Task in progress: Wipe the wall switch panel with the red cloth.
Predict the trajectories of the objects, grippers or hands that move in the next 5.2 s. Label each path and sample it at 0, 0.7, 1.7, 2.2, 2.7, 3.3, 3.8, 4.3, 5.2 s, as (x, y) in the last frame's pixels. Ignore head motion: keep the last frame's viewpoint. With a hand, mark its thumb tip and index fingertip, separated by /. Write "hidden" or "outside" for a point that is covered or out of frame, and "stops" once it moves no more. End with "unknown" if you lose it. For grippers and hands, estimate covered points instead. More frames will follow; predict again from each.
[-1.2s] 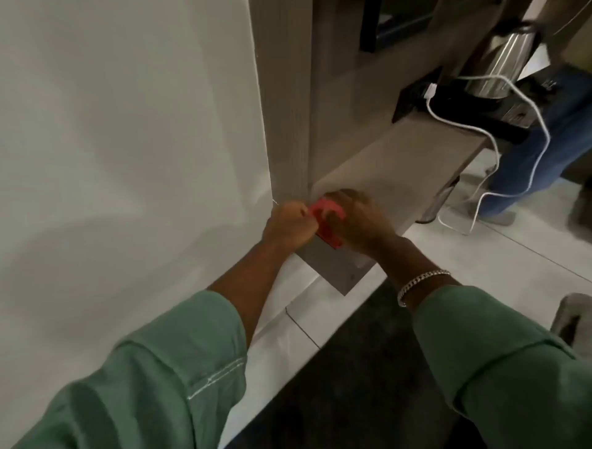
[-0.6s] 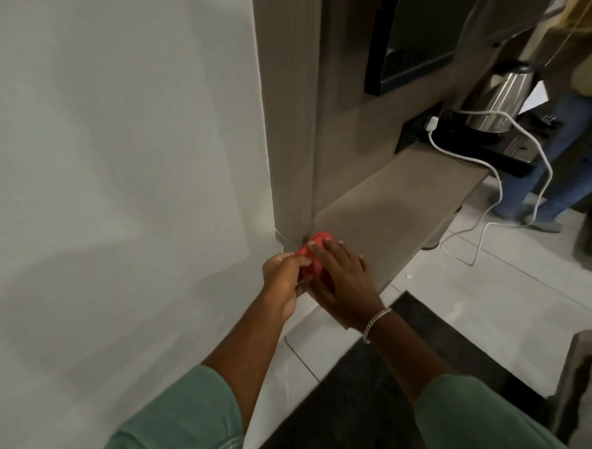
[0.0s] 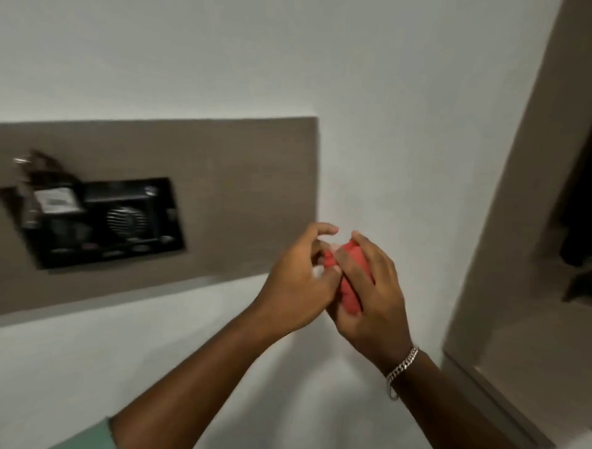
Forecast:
red cloth: (350, 275) (118, 219) (130, 219) (127, 216) (117, 224) (176, 231) (30, 232) (23, 237) (51, 253)
left hand: (342, 263)/(347, 230) outside outside outside outside outside outside outside (34, 249)/(34, 248)
right hand: (329, 289)/(336, 244) (93, 228)/(107, 170) (100, 223)/(124, 179) (107, 201)/(145, 169) (97, 220)/(134, 185) (170, 219)/(204, 198) (33, 183)/(90, 155) (7, 201)/(84, 156) (38, 239)/(59, 152)

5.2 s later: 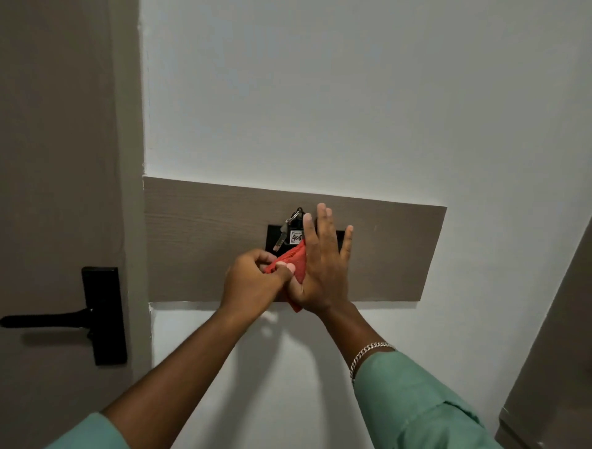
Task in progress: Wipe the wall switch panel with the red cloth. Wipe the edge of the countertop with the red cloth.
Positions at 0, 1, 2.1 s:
red cloth: (292, 268) (347, 293) outside
left hand: (289, 265)/(281, 263) (325, 286)/(308, 280) outside/(551, 441)
right hand: (283, 258)/(310, 211) (340, 287)/(353, 236) outside

